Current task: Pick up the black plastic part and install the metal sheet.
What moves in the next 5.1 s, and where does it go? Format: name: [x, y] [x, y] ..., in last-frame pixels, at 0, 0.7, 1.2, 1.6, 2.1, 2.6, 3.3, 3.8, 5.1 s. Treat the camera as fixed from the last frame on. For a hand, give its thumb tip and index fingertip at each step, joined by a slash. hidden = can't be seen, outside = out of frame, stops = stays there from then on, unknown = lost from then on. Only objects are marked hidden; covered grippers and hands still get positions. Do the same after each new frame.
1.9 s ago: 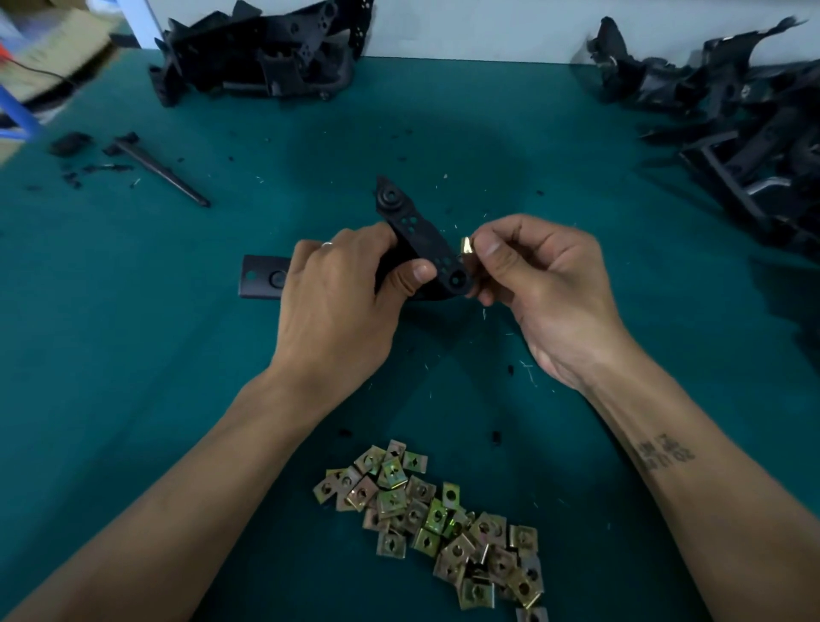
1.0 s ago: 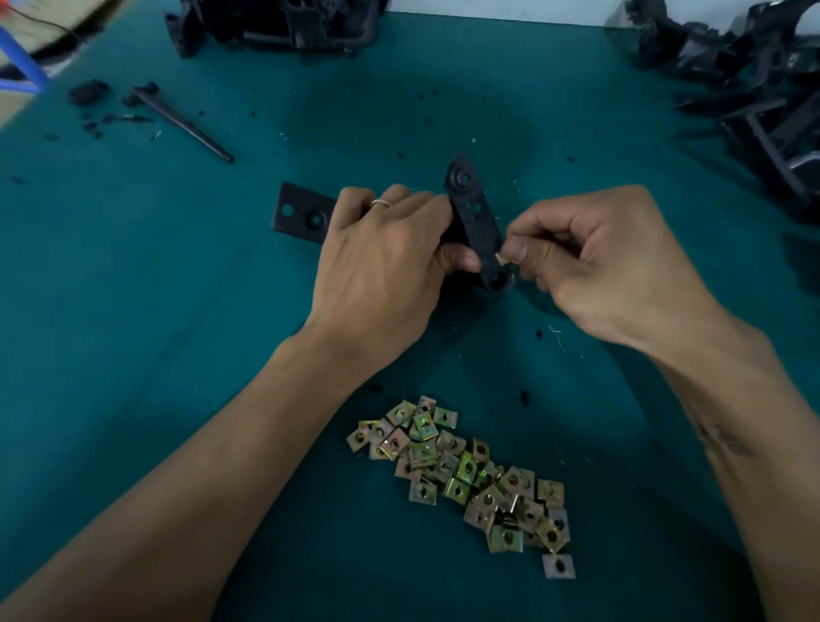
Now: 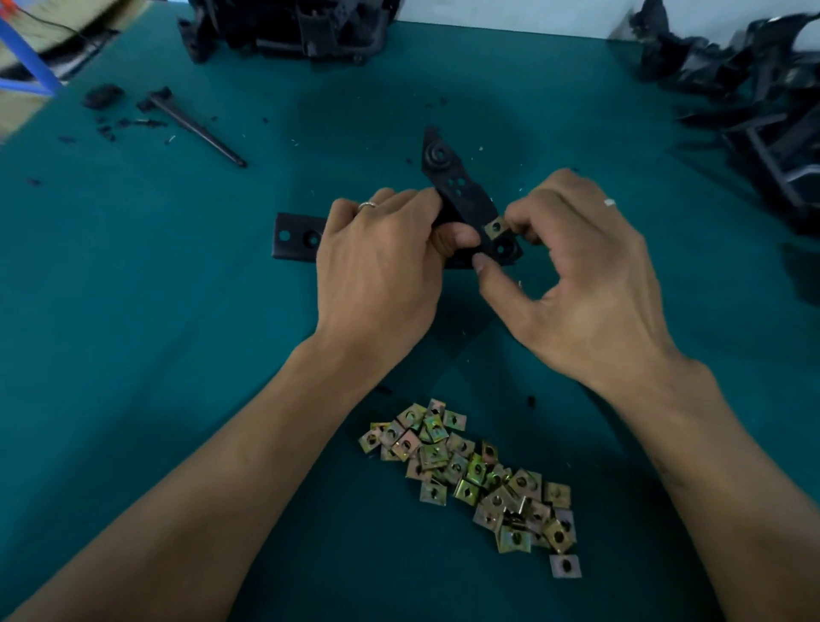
black angled plastic bracket: [461, 212] [461, 210] [456, 214] [457, 215] [457, 215] [458, 213] [493, 234] [496, 240] [486, 241]
brass-colored metal clip: [496, 228] [494, 223] [492, 230] [493, 231] [493, 232] [494, 232] [516, 266] [518, 269] [508, 273]
brass-colored metal clip: hidden hidden hidden hidden hidden hidden [539, 211] [508, 203] [497, 214]
left hand: [452, 212]/[442, 238] [474, 209]/[432, 245] [471, 217]/[425, 253] [471, 218]/[427, 251] [473, 220]/[427, 253] [474, 217]/[428, 252] [477, 222]/[448, 261] [480, 223]/[449, 262] [469, 219]/[445, 258]
right hand: [488, 251]/[517, 239] [535, 294]/[534, 272] [494, 460]/[477, 440] [481, 491]/[480, 457] [479, 466]/[485, 459] [508, 430]/[484, 435] [542, 219]/[544, 178] [518, 203]/[522, 203] [508, 212]/[505, 201]

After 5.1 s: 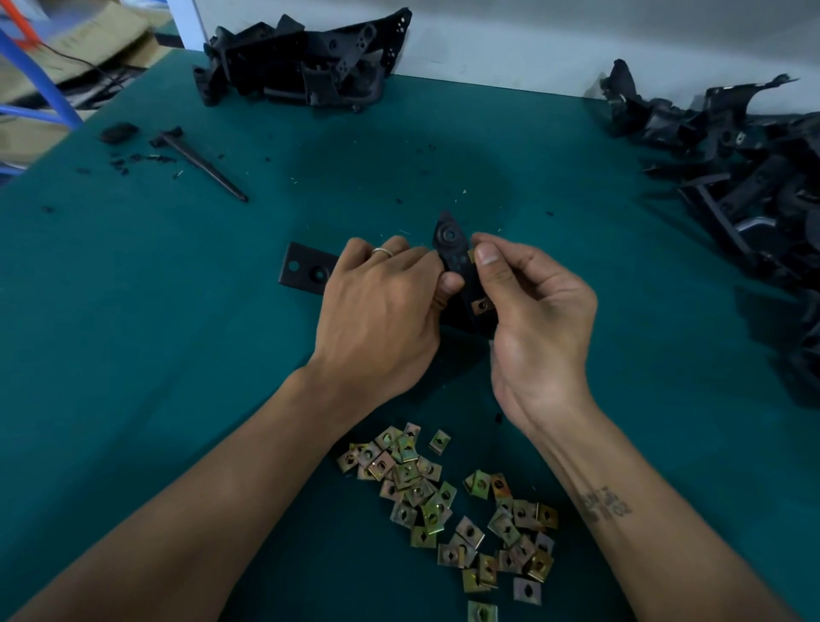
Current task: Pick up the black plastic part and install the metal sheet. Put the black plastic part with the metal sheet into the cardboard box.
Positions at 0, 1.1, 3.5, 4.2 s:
brass-colored metal clip: [471, 254] [452, 248] hidden hidden
left hand: [446, 258]/[425, 291] [425, 261]/[424, 291] unknown
right hand: [482, 252]/[479, 243] [460, 280]/[452, 237] unknown

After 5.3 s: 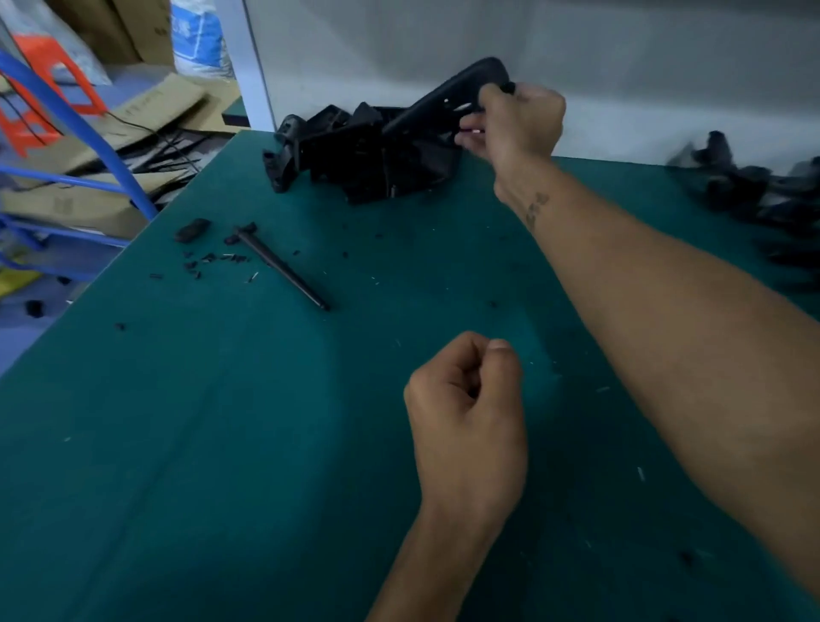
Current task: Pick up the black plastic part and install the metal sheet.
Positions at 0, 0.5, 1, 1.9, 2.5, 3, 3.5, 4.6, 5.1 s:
black angled plastic bracket: [448, 100] [740, 351] outside [621, 542] [617, 577] [575, 569] [573, 566] outside [571, 492]
brass-colored metal clip: outside outside outside outside outside outside outside outside [739, 372]
left hand: [496, 343]/[495, 389] [573, 391]/[563, 349] [759, 534]/[703, 386] [611, 437]/[577, 420] [613, 440]/[593, 468] [600, 433]/[597, 457] [600, 428]/[599, 458] [767, 540]/[769, 486] [587, 382]/[602, 370]
right hand: [485, 106]/[480, 108] [725, 352]/[764, 352] [802, 438]/[795, 370] [657, 426]/[654, 491] outside outside outside outside [761, 394]/[763, 402]

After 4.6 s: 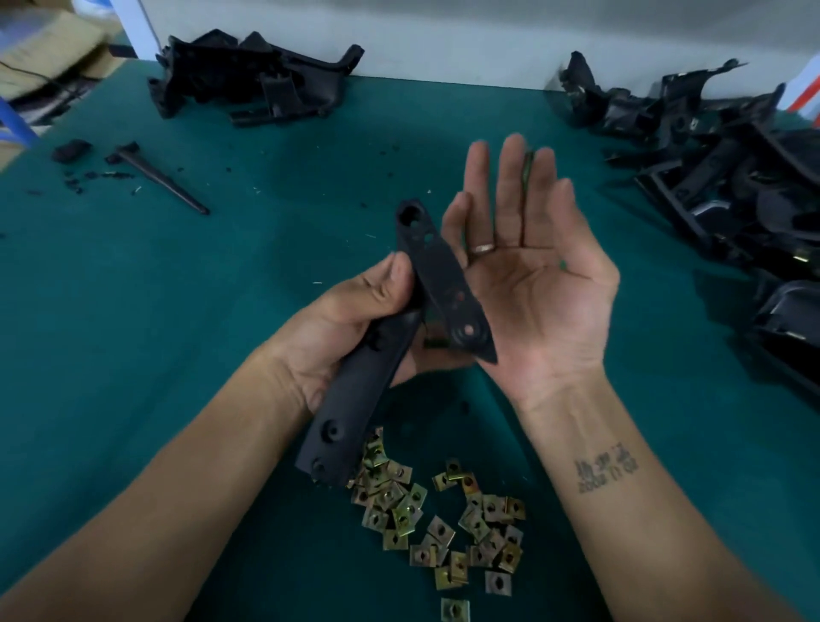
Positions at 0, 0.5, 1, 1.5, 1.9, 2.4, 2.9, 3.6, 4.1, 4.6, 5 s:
black angled plastic bracket: [387, 336] [322, 268] [311, 277] [331, 291] [335, 305] [344, 309] [344, 315] [347, 311] [348, 318] [356, 303] [352, 311]
brass-colored metal clip: [528, 164] [492, 207] [468, 236] [464, 251] [460, 265] [455, 260] [452, 259] [430, 268] [433, 274] stops
left hand: [426, 269]/[475, 264] [343, 198]/[370, 199] [335, 210]/[349, 227] [372, 234]/[373, 250] [398, 268]/[379, 272] [403, 275]/[389, 277] [410, 290]/[398, 282] [408, 284]/[400, 283] [403, 286]/[404, 292] [406, 270]/[399, 274] [405, 275]/[397, 279]
right hand: [534, 187]/[513, 165] [518, 228]/[512, 229] [511, 254]/[492, 246] [469, 237]/[469, 237] [450, 285]/[448, 262] [467, 266]/[454, 251] [460, 271]/[454, 248] [435, 273]/[442, 269] [433, 281]/[442, 276] [419, 280]/[425, 275] [443, 271]/[446, 265]

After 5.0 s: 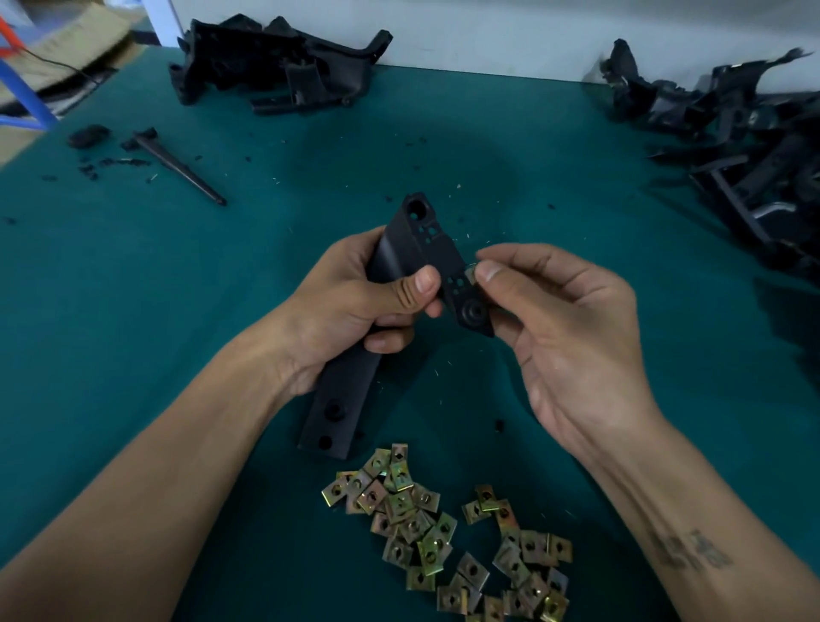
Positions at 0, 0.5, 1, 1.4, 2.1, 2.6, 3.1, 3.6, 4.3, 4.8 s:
black angled plastic bracket: [377, 314] [375, 313] [365, 309] [379, 318] [380, 323] [384, 299] [384, 305] [381, 300] [382, 311] [389, 321]
brass-colored metal clip: [473, 274] [470, 271] [460, 269] [485, 288] [463, 299] [465, 277] [468, 283] [462, 274] [472, 307] [480, 324]
brass-colored metal clip: [400, 451] [400, 451] [400, 451] [400, 451] [400, 451] [400, 451] [410, 456] [535, 420] [490, 269] [486, 258]
left hand: [438, 276]/[428, 281] [440, 279]/[434, 278] [426, 269]/[427, 272] [446, 293]/[443, 288] [442, 298]/[435, 307] [417, 228]/[426, 267] [415, 230]/[431, 275] [409, 224]/[427, 266] [444, 275]/[444, 281] [450, 293]/[457, 295]
right hand: [479, 273]/[484, 266] [473, 274]/[477, 273] [430, 324]/[463, 262] [420, 321]/[498, 317] [429, 318]/[480, 333] [464, 430]/[455, 425] [415, 465]/[413, 465] [518, 408]/[518, 411] [493, 276]/[492, 265] [496, 277]/[495, 260]

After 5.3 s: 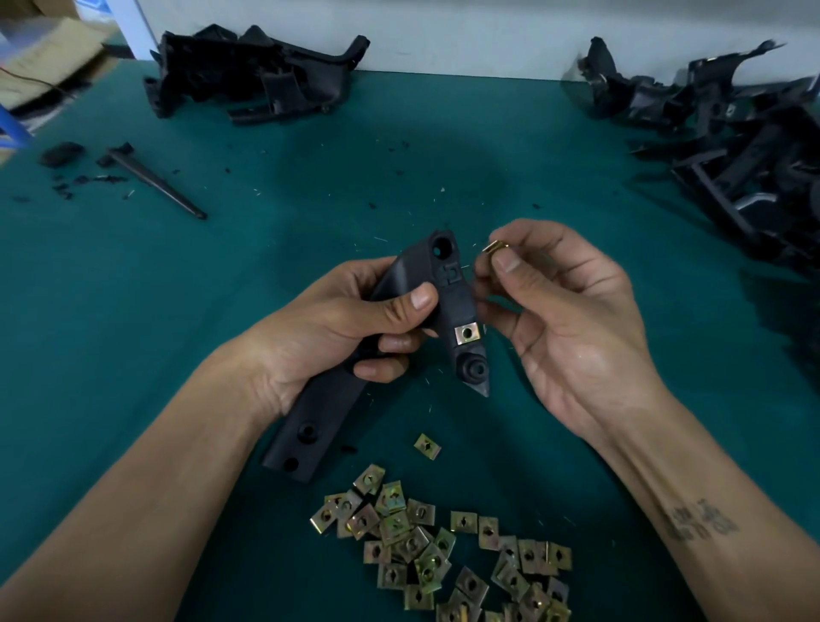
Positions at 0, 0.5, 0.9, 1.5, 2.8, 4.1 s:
brass-colored metal clip: [495, 249] [481, 266] [472, 267] [476, 270] [477, 263] [473, 275]
left hand: [438, 304]/[442, 308] [441, 303]/[444, 306] [438, 305]/[444, 307] [442, 310]/[445, 315] [441, 304]/[441, 312] [440, 313]/[435, 326]
right hand: [498, 264]/[494, 246] [489, 270]/[493, 235] [483, 280]/[481, 264] [473, 276]/[478, 272] [472, 274]/[485, 267] [479, 283]/[490, 299]

